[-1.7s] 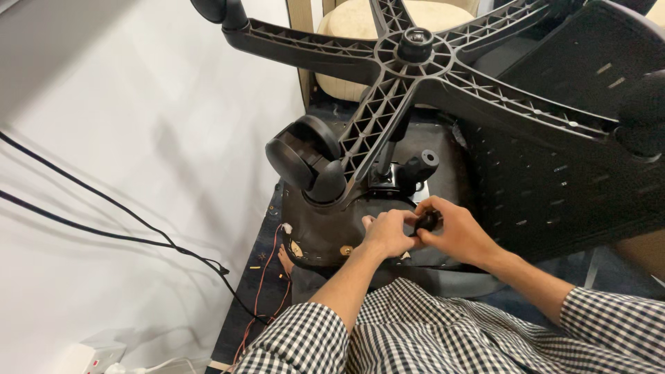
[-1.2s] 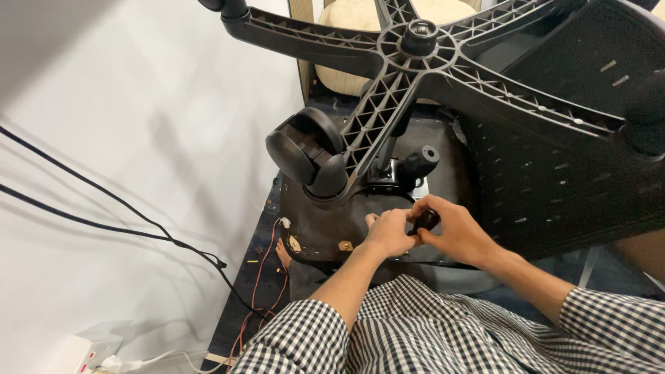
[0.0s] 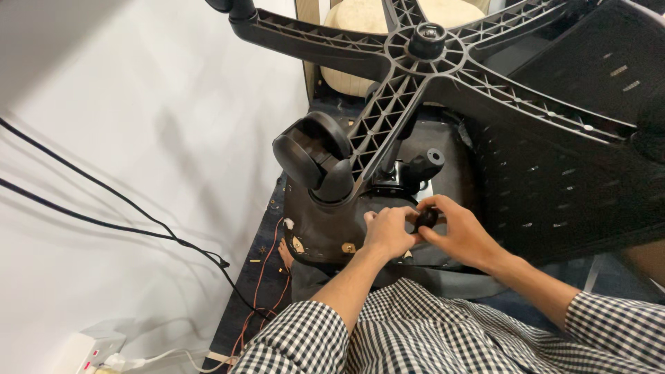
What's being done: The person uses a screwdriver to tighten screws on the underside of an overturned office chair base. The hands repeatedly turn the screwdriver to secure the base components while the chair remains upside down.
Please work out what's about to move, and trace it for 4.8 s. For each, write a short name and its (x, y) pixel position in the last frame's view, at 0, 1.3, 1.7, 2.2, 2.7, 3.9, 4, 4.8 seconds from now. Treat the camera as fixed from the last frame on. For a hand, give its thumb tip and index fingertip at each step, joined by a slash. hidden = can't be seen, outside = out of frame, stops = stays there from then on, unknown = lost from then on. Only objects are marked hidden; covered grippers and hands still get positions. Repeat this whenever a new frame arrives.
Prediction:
right hand: (420, 230)/(420, 207) (416, 234)/(421, 213) (418, 236)/(420, 217) (419, 236)/(417, 219) (421, 235)/(413, 219) (416, 231)/(414, 212) stops

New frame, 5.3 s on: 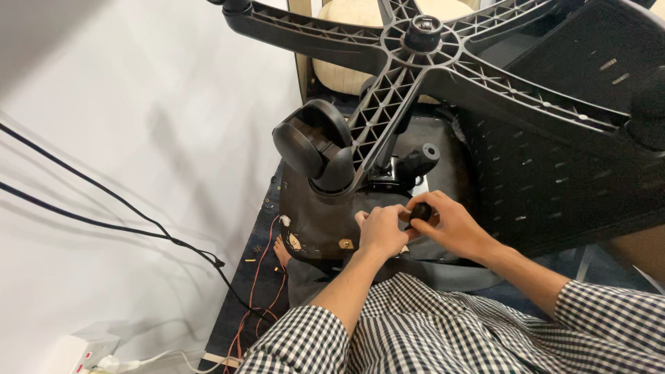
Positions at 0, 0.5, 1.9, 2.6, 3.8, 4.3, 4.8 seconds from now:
left hand: (418, 233)/(408, 218) (412, 233)/(405, 221) (419, 222)/(413, 201) (421, 229)/(413, 209) stops
right hand: (415, 224)/(411, 208) (410, 227)/(404, 213) (417, 210)/(415, 193) (418, 220)/(418, 196) (416, 219)/(418, 198) (416, 223)/(419, 196) (414, 223)/(420, 202)

